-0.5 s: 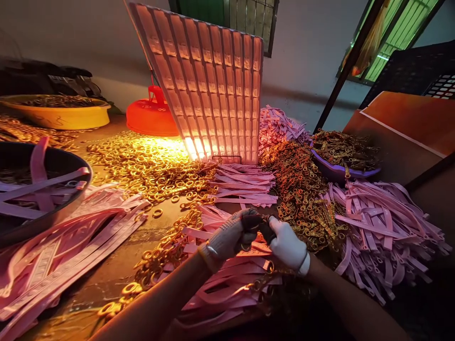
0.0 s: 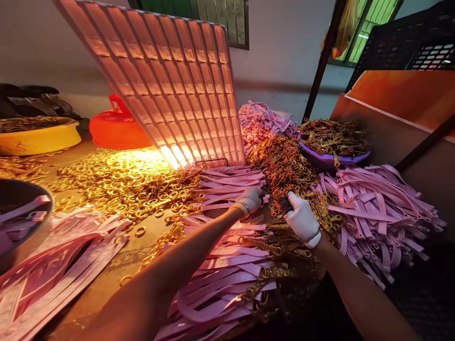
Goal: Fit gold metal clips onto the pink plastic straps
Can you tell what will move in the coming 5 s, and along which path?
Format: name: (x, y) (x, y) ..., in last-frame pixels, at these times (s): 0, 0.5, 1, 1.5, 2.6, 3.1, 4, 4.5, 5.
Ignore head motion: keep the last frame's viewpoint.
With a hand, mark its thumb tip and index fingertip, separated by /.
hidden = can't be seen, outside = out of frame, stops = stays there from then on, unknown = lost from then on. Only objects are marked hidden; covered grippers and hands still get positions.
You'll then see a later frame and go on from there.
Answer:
pink plastic strap: hidden (239, 200) (249, 235) (255, 238) (230, 226) (205, 229) hidden hidden hidden
gold metal clip: (282, 201) (282, 204) (257, 222) (259, 219) (275, 229) hidden hidden hidden hidden
left hand: (269, 198)/(264, 200) (266, 203)/(264, 202) (253, 221)/(246, 234) (259, 233)/(255, 241) (198, 223)/(197, 221) (222, 240)/(237, 234) (248, 242)/(247, 231) (240, 242)/(240, 232) (240, 237)/(246, 231)
right hand: (281, 202)/(281, 205) (281, 211)/(274, 198) (267, 236)/(259, 229) (266, 235)/(260, 230) (284, 227)/(281, 222) (253, 245)/(249, 241) (237, 253)/(238, 241) (237, 246)/(239, 232) (241, 247)/(235, 245)

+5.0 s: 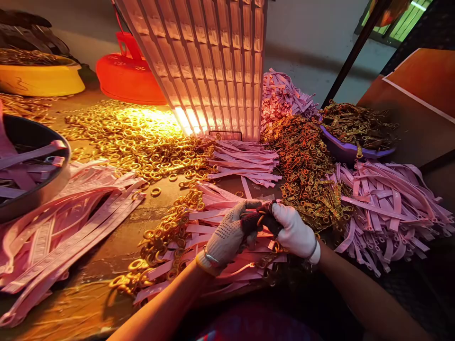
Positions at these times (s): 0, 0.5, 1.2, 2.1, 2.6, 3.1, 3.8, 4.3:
pink plastic strap: hidden hidden hidden (267, 213) (257, 231) (259, 222) (255, 212) hidden
gold metal clip: (266, 210) (267, 215) (305, 179) (278, 200) (265, 214) (269, 212) (271, 213) hidden
left hand: (262, 212)/(264, 207) (264, 213)/(262, 217) (269, 170)/(269, 171) (275, 214)/(269, 225) (263, 219)/(258, 235) (268, 221)/(261, 229) unknown
right hand: (262, 222)/(255, 218) (265, 233)/(267, 232) (304, 190)/(298, 184) (280, 216)/(276, 208) (267, 232)/(268, 223) (268, 227)/(271, 220) (269, 227)/(273, 217) (330, 204)/(326, 201)

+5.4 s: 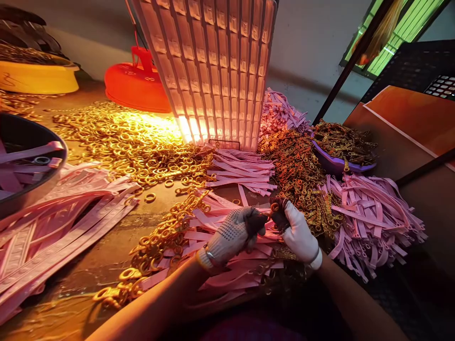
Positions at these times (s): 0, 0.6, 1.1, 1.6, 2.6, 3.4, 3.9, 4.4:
pink plastic strap: hidden hidden hidden hidden (265, 222) (258, 223) (254, 236) hidden
gold metal clip: (274, 207) (273, 212) (282, 201) (285, 200) (277, 211) (274, 207) (272, 223) hidden
left hand: (267, 215)/(263, 230) (268, 212)/(266, 228) (279, 192)/(275, 202) (274, 185)/(269, 185) (273, 221)/(264, 233) (267, 216)/(263, 228) (266, 229)/(261, 234) (222, 188)/(228, 192)
right hand: (274, 215)/(268, 203) (272, 222)/(274, 224) (285, 220)/(281, 216) (288, 211)/(283, 208) (273, 230)/(274, 221) (273, 223)/(270, 215) (273, 238)/(272, 228) (318, 197)/(315, 194)

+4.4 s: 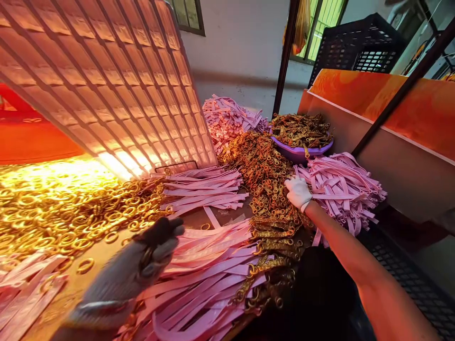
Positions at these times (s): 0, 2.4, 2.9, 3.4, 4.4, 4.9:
gold metal clip: hidden hidden (241, 217) (230, 238) (251, 207) (258, 195)

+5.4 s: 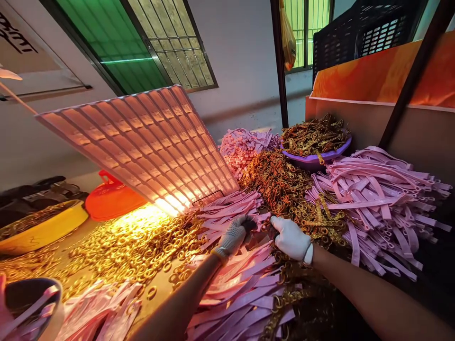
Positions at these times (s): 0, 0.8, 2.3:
pink plastic strap: (256, 220) (252, 270) (250, 286)
gold metal clip: (272, 224) (259, 250) (257, 263)
left hand: (256, 220)/(255, 225) (258, 264)/(255, 275) (251, 283)/(259, 289)
right hand: (276, 234)/(266, 228) (267, 263)/(265, 257) (268, 276)/(264, 265)

